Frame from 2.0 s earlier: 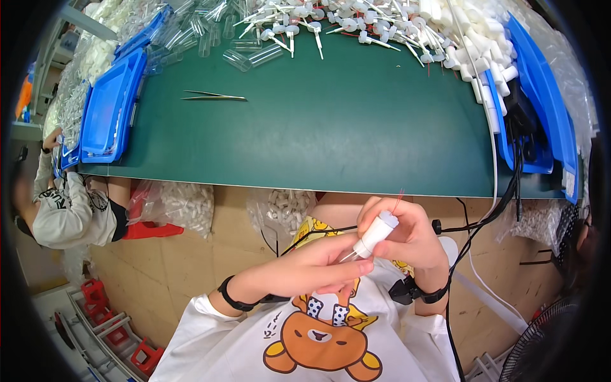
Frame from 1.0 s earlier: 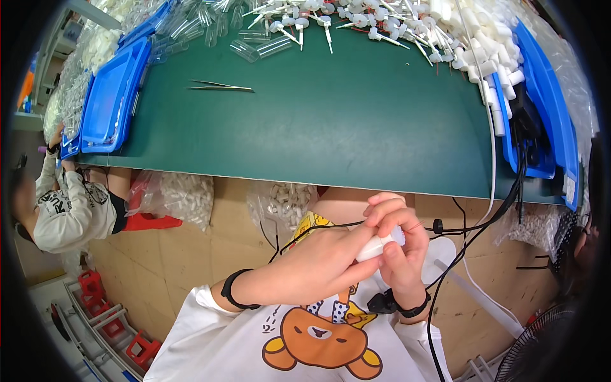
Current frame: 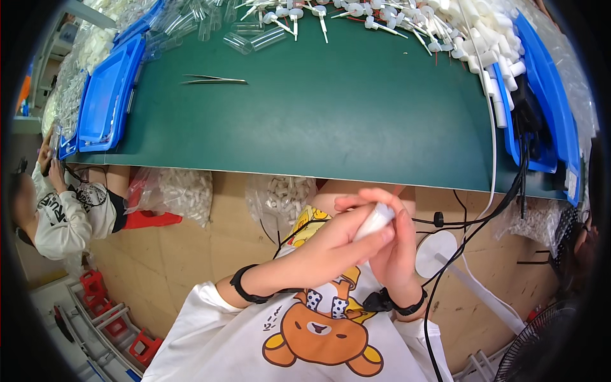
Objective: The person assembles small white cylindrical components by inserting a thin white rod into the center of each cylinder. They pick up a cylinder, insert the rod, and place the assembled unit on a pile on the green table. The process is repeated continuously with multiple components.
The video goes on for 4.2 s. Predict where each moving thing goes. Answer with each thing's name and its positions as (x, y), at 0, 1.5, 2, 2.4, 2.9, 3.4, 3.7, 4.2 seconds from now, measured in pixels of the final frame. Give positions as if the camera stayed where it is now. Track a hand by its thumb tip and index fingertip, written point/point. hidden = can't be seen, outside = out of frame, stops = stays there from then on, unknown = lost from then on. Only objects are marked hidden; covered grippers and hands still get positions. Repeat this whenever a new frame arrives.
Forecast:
white cylinder assembly with cap and clear tube: (373, 223) (359, 190) (339, 202) (345, 201) (344, 200) (347, 196) (343, 208) (320, 206)
left hand: (389, 232)/(392, 233) (370, 198)/(368, 207) (353, 208)/(352, 206) (361, 205)/(355, 221) (355, 206)/(353, 221) (360, 199)/(360, 210) (354, 211)/(358, 214) (331, 202)/(336, 201)
right hand: (399, 210)/(362, 196) (343, 192)/(336, 188) (332, 219)/(331, 198) (335, 206)/(336, 202) (332, 200)/(325, 199) (342, 197)/(336, 202) (329, 221)/(332, 200) (327, 224)/(332, 200)

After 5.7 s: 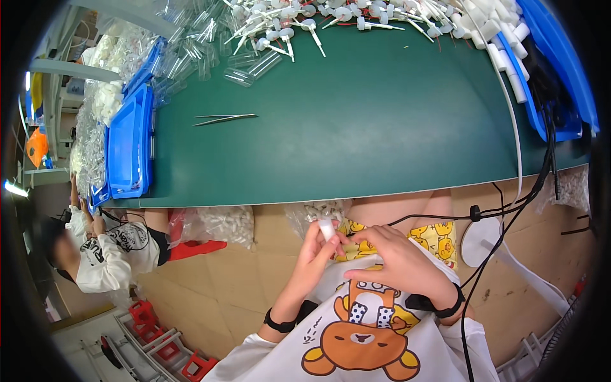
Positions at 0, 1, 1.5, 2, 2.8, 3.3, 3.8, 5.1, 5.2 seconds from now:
thin white rod with translucent cap: hidden hidden hidden hidden (473, 42) hidden hidden (449, 182) (463, 184)
left hand: (334, 237)/(337, 224) (338, 245)/(345, 225) (346, 197)/(331, 170) (349, 198)/(335, 171) (346, 196)/(332, 171) (346, 193)/(330, 168) (344, 193)/(328, 167) (371, 230)/(357, 207) (363, 232)/(355, 210)
right hand: (351, 276)/(360, 240) (361, 267)/(370, 249) (411, 108)/(417, 76) (433, 55)/(446, 42) (470, 45)/(478, 35) (492, 17)/(490, 12) (497, 27)/(496, 20) (449, 215)/(453, 186) (476, 203)/(469, 188)

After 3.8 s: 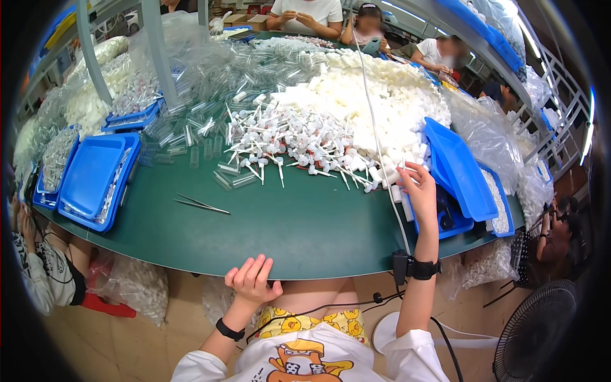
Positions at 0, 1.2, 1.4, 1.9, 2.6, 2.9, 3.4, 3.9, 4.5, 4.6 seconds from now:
white plastic cylinder: hidden (295, 289) (293, 290) (297, 298) (288, 286) (292, 291) (301, 290) (309, 302) stops
thin white rod with translucent cap: hidden (352, 266) (361, 268) (344, 286) (343, 273) (337, 286) (314, 300) (315, 303) (321, 303) (320, 304)
left hand: (277, 279)/(269, 260) (304, 295)/(296, 280) (300, 294)/(295, 282) (301, 306)/(301, 292) (290, 288)/(292, 270) (292, 294)/(293, 276) (304, 297)/(308, 279) (308, 307)/(313, 289) (309, 309)/(310, 291) (309, 308)/(309, 291)
right hand: (403, 172)/(405, 165) (353, 283)/(354, 268) (370, 277)/(365, 270) (352, 291)/(344, 280) (333, 297)/(343, 266) (336, 294)/(336, 275) (313, 309)/(309, 288) (317, 305)/(312, 290) (323, 308)/(320, 294) (322, 310)/(319, 295)

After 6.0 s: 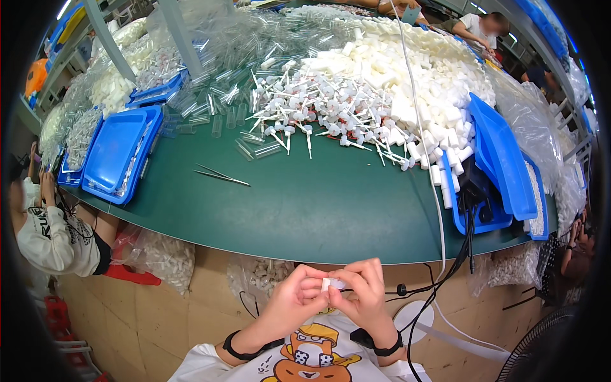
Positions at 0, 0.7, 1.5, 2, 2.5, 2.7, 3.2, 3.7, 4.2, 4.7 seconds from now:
white plastic cylinder: (326, 285) (331, 280) (330, 281) (327, 280) (326, 285) (327, 285) (330, 290) (332, 290) (333, 293) (338, 296)
right hand: (330, 288)/(335, 275) (328, 285)/(332, 268) (332, 285)/(337, 268) (337, 282)/(345, 273) (336, 284)/(341, 265) (337, 286)/(340, 267) (348, 284)/(342, 270) (344, 282)/(342, 268) (343, 285)/(344, 272) (352, 284)/(345, 276)

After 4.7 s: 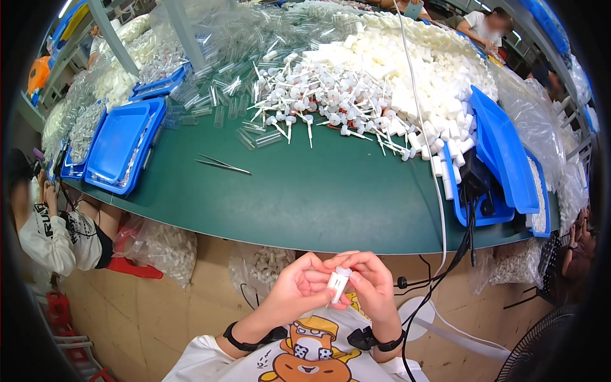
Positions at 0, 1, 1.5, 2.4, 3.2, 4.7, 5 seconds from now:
white plastic cylinder: (337, 286) (340, 284) (342, 283) (344, 278) (351, 287) (371, 306) (365, 312)
thin white rod with translucent cap: (343, 273) (346, 274) (354, 279) (354, 274) (361, 286) (390, 308) (384, 313)
clear plastic tube: (268, 138) (268, 138) (268, 138) (268, 138) (268, 138) (341, 290) (342, 309)
left hand: (331, 289)/(328, 276) (337, 289)/(335, 267) (341, 292)/(341, 279) (337, 284)/(338, 274) (341, 295)/(343, 282) (336, 304)/(339, 283) (350, 326)/(347, 303)
right hand: (351, 274)/(344, 265) (352, 277)/(355, 258) (346, 293)/(364, 257) (356, 280)/(368, 272) (338, 299)/(353, 277) (362, 318)/(380, 297) (354, 322)/(374, 303)

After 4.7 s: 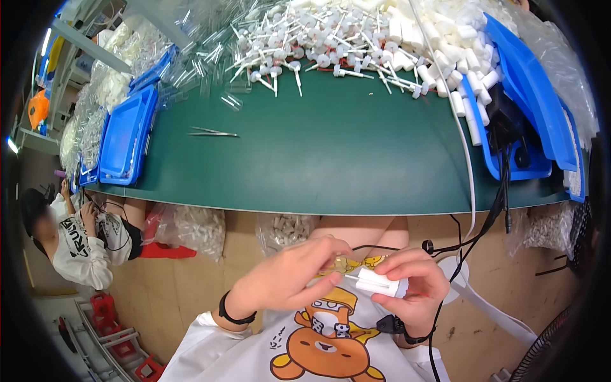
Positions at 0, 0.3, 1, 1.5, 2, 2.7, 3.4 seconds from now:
white plastic cylinder: (377, 283) (371, 289) (369, 292) (367, 277) (365, 272) (368, 277) (359, 287)
thin white rod with translucent cap: (400, 287) (393, 292) (391, 295) (386, 277) (382, 267) (386, 274) (378, 280)
clear plastic tube: (336, 265) (339, 286) (341, 289) (342, 279) (337, 283) hidden hidden
left hand: (338, 278)/(342, 252) (356, 304)/(353, 276) (351, 303)/(354, 278) (354, 289)/(346, 271) (361, 299)/(365, 278) (358, 285)/(350, 268) (364, 298)/(367, 277)
right hand: (366, 297)/(387, 273) (359, 300)/(381, 280) (360, 300)/(372, 283) (358, 285)/(369, 268) (356, 282)/(364, 261) (357, 292)/(363, 270) (362, 292)/(352, 274)

